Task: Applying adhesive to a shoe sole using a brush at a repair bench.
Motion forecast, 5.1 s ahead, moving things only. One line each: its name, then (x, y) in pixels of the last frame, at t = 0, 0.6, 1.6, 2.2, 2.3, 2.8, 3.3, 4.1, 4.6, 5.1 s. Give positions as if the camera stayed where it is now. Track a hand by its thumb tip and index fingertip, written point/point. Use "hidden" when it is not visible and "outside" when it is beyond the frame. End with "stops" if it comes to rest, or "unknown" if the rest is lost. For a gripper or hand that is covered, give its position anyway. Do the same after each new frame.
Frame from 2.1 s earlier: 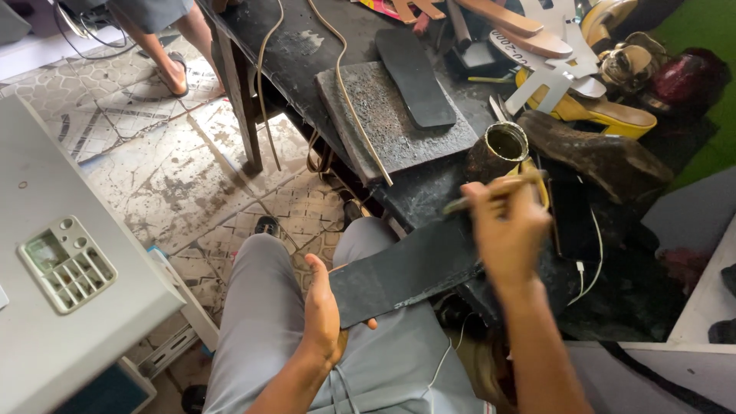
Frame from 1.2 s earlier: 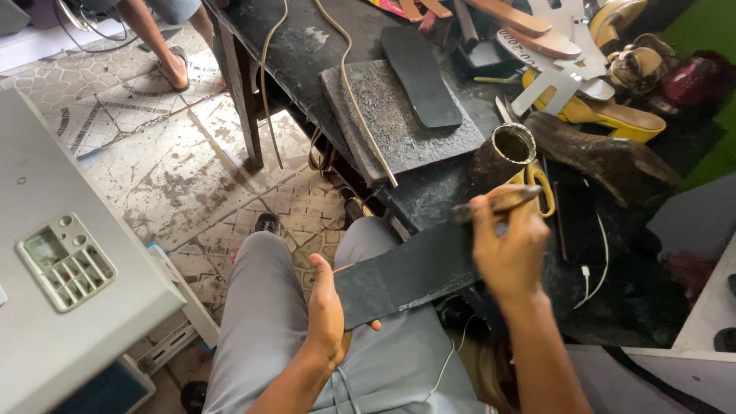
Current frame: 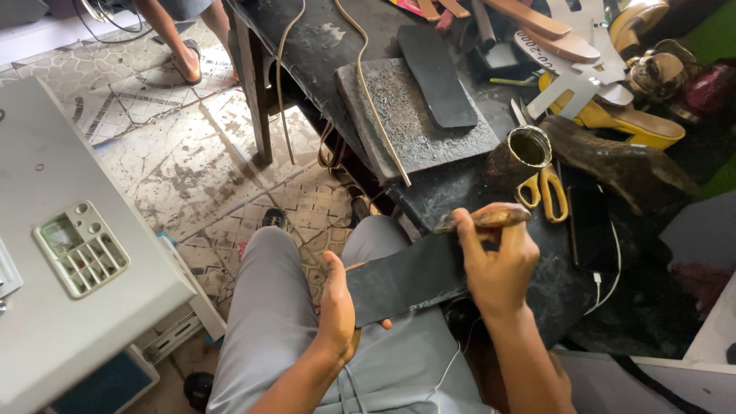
wooden-handled glue brush: (483, 219) (463, 226) (471, 226) (462, 223) (438, 236) (466, 216) (617, 118) (551, 127) (589, 120) (594, 122)
right hand: (462, 212)/(481, 212) (440, 219)/(462, 226) (451, 219)/(471, 225) (433, 222)/(454, 225) (420, 228)/(441, 229) (460, 209)/(467, 210) (616, 111)/(654, 106) (525, 137)/(551, 131) (580, 112)/(599, 118) (580, 110)/(612, 117)

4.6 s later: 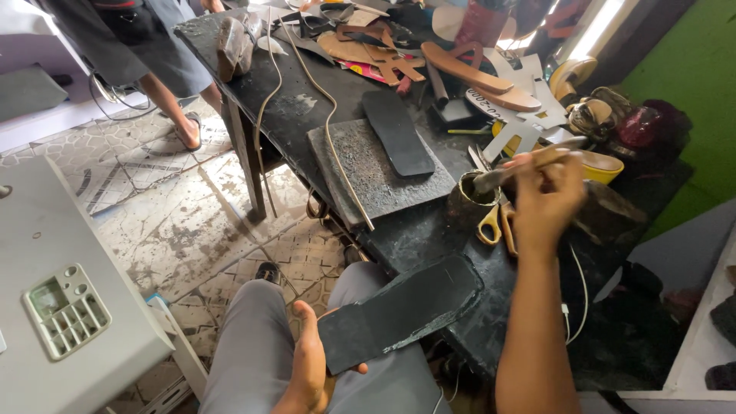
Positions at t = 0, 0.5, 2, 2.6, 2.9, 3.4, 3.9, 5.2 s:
black shoe sole: (401, 310) (402, 312) (403, 310) (390, 321) (400, 303) (399, 306) (402, 305) (399, 314)
wooden-handled glue brush: (523, 164) (527, 166) hidden (411, 308) (376, 319) (392, 317) (364, 339) (367, 321)
left hand: (297, 302)/(357, 310) (298, 301)/(353, 310) (309, 301)/(367, 303) (296, 305)/(371, 298) (292, 306)/(370, 300) (284, 309)/(368, 300) (283, 307)/(369, 297) (281, 307)/(367, 292)

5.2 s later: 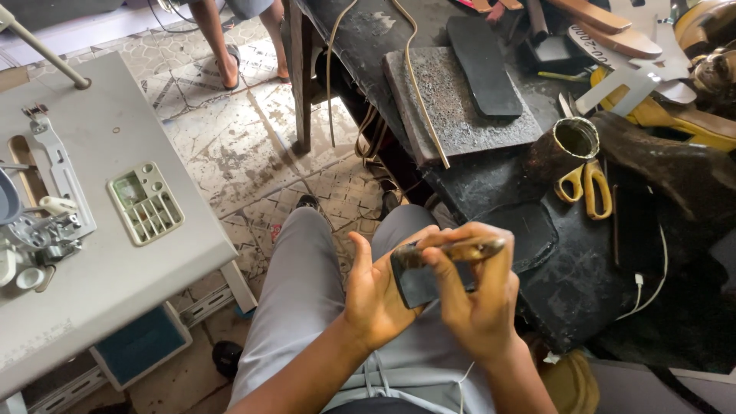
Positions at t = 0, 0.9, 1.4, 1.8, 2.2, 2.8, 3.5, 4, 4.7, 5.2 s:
black shoe sole: (469, 255) (479, 245) (478, 241) (466, 259) (478, 246) (467, 262) (477, 245) (476, 245) (478, 243) (475, 251)
wooden-handled glue brush: (451, 252) (444, 274) (449, 267) (446, 247) (430, 258) (505, 227) (447, 259) (441, 263) (440, 270) (449, 293)
right hand: (435, 253)/(461, 233) (425, 277)/(444, 255) (430, 269)/(452, 250) (431, 251)/(456, 231) (418, 255)/(434, 236) (486, 215)/(517, 213) (433, 248)/(462, 238) (433, 250)/(458, 240) (426, 274)/(448, 254) (432, 292)/(454, 276)

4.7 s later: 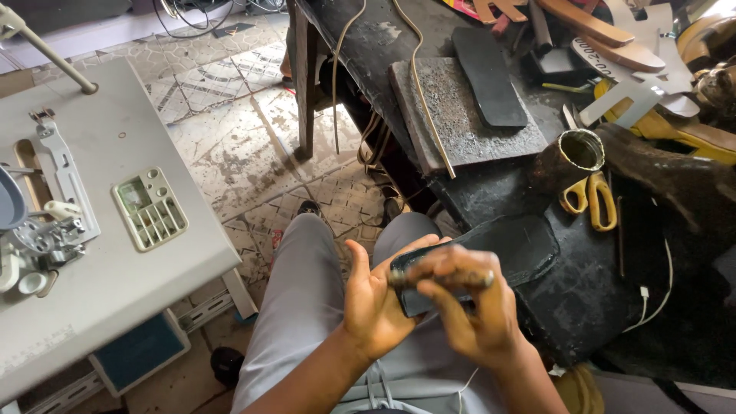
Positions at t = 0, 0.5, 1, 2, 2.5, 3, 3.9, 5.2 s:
black shoe sole: (477, 251) (474, 259) (474, 266) stops
wooden-handled glue brush: (440, 278) (450, 302) (461, 321) (479, 311) (457, 315) (472, 313) (506, 310) (707, 152)
left hand: (343, 238)/(435, 238) (340, 237)/(435, 238) (362, 241)/(430, 238) (373, 244)/(427, 237) (374, 247)/(428, 237) (373, 251)/(424, 239) (374, 249)/(422, 242) (356, 244)/(434, 247)
right hand: (426, 283)/(448, 263) (432, 301)/(455, 284) (440, 320)/(463, 304) (460, 303)/(484, 291) (443, 306)/(470, 296) (446, 301)/(471, 291) (479, 309)/(506, 297) (726, 156)/outside

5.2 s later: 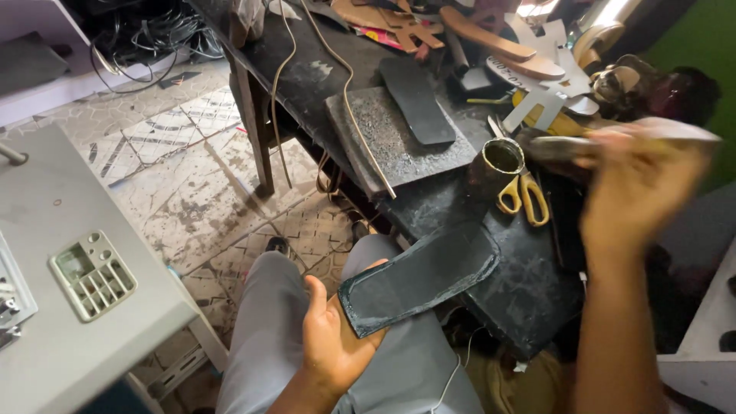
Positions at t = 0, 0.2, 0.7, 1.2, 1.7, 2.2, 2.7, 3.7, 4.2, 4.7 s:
wooden-handled glue brush: (598, 147) (537, 134) (528, 143) (555, 130) (552, 155) (494, 235) (426, 330) (470, 294) (449, 304) (546, 307)
left hand: (308, 273)/(383, 264) (309, 272)/(384, 265) (309, 271)/(383, 264) (311, 272)/(385, 268) (312, 271)/(385, 268) (311, 270)/(384, 266) (315, 271)/(387, 269) (324, 273)/(388, 266) (329, 276)/(391, 270) (332, 273)/(395, 265)
right hand: (612, 149)/(635, 145) (523, 128)/(542, 125) (515, 138)/(536, 138) (549, 121)/(566, 124) (535, 146)/(554, 149) (697, 263)/(676, 259) (415, 325)/(428, 309) (454, 289)/(466, 283) (436, 298)/(448, 290) (542, 300)/(559, 293)

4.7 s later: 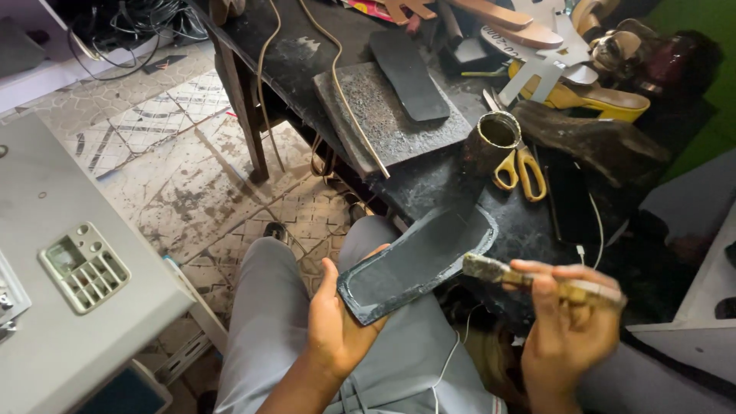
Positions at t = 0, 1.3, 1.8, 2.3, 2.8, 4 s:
wooden-handled glue brush: (541, 283) (450, 289) (485, 251) (470, 272) (528, 235) (419, 303)
right hand: (537, 277)/(554, 269) (433, 282)/(463, 265) (464, 244)/(493, 241) (459, 257)/(490, 250) (518, 229)/(532, 223) (411, 296)/(424, 281)

